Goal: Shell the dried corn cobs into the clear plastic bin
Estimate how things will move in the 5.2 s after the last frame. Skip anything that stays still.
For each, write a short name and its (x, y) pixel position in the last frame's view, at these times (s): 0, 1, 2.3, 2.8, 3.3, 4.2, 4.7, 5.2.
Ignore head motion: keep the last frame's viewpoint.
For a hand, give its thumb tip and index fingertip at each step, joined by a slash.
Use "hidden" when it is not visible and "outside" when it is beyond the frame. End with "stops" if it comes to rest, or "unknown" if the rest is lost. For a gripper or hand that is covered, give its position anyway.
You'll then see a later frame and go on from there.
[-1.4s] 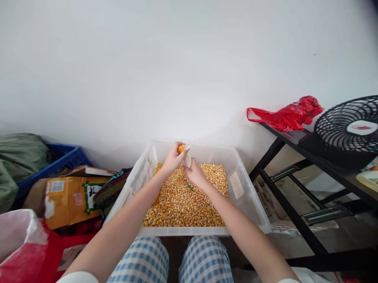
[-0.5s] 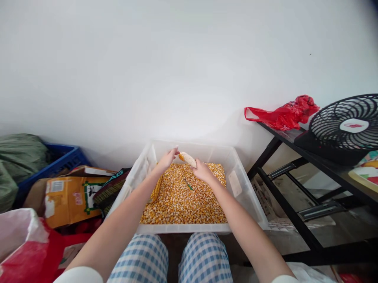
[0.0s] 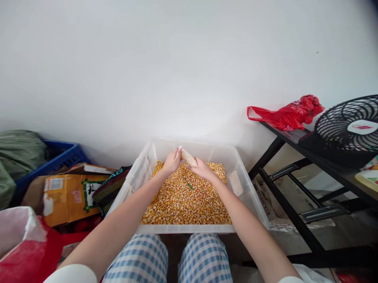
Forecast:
pale, nearly bare corn cob: (188, 158) (179, 164) (182, 162) (178, 162) (184, 159) (185, 161) (185, 165) (185, 165)
left hand: (182, 149)/(182, 158) (170, 150)/(176, 154) (168, 145)/(176, 153) unknown
right hand: (189, 167)/(191, 163) (178, 172)/(180, 169) (177, 171)/(178, 170) (176, 171)/(177, 169) (182, 168)/(183, 166) (180, 169)/(185, 169) (180, 170)/(187, 173) (180, 170)/(185, 173)

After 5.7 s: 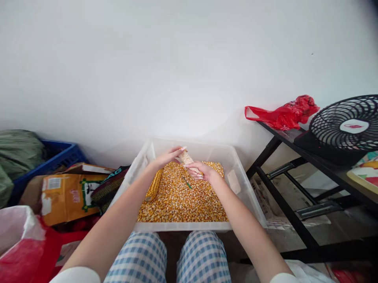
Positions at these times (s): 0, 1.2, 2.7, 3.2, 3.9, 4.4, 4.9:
pale, nearly bare corn cob: (187, 160) (187, 159) (184, 158) (97, 170) outside stops
full yellow corn cob: (154, 185) (154, 185) (154, 185) (154, 185) (154, 185) (147, 177) (151, 164)
small green-handled screwdriver: (187, 183) (187, 183) (187, 183) (187, 183) (187, 183) (188, 187) (196, 157)
left hand: (184, 149)/(186, 154) (181, 148)/(184, 153) (168, 148)/(173, 152) unknown
right hand: (185, 168)/(191, 171) (185, 168)/(186, 167) (189, 163)/(188, 159) (105, 172)/(103, 164) (200, 174)/(203, 176) (186, 190)/(188, 190) (194, 159)/(193, 158)

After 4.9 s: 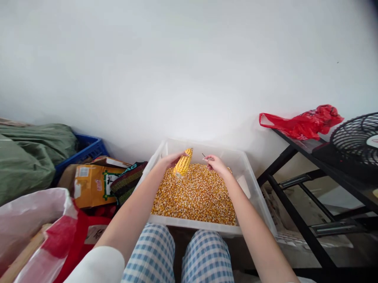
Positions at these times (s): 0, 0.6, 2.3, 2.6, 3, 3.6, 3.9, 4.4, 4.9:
full yellow corn cob: (184, 162) (187, 153) (190, 153) (189, 154) (190, 154) (195, 156) (193, 154) (188, 151) (192, 152)
small green-handled screwdriver: (207, 159) (209, 156) (207, 167) (204, 168) (206, 164) (206, 163) (205, 161) (206, 161) (205, 164)
left hand: (187, 155)/(188, 159) (189, 141)/(195, 149) (192, 141)/(195, 148) (192, 142)/(194, 147) (194, 143)/(193, 146) (201, 150)/(198, 148) (199, 149)/(197, 147) (192, 143)/(191, 144) (198, 146)/(195, 146)
right hand: (205, 161)/(205, 160) (214, 152)/(208, 157) (203, 163)/(201, 170) (199, 165)/(199, 172) (202, 161)/(200, 167) (203, 158)/(201, 165) stops

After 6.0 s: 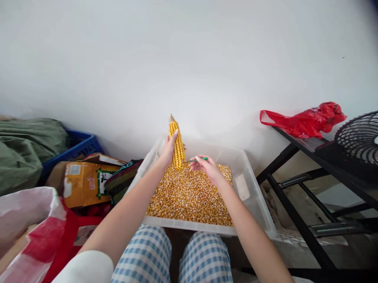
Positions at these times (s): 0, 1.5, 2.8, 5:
small green-handled screwdriver: (197, 160) (189, 169) (191, 162) (190, 166)
right hand: (199, 157)/(194, 160) (190, 170)/(190, 175) (193, 164)/(191, 169) (191, 168)/(190, 174)

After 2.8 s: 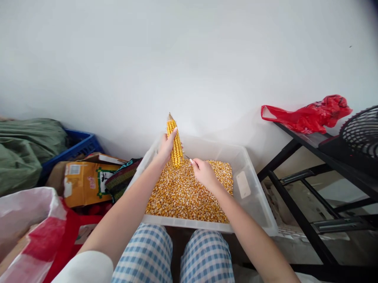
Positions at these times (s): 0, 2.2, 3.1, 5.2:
left hand: (175, 130)/(174, 134) (172, 131)/(171, 136) (174, 130)/(174, 134) (161, 129)/(172, 135)

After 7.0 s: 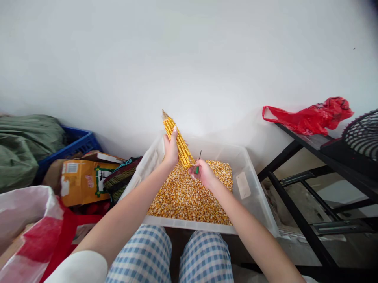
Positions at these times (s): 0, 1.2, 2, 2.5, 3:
left hand: (176, 131)/(176, 134) (186, 135)/(181, 137) (177, 131)/(176, 135) (180, 132)/(177, 135) unknown
right hand: (196, 165)/(196, 165) (192, 170)/(193, 167) (191, 167)/(196, 165) (193, 163)/(197, 164) (193, 166)/(194, 173)

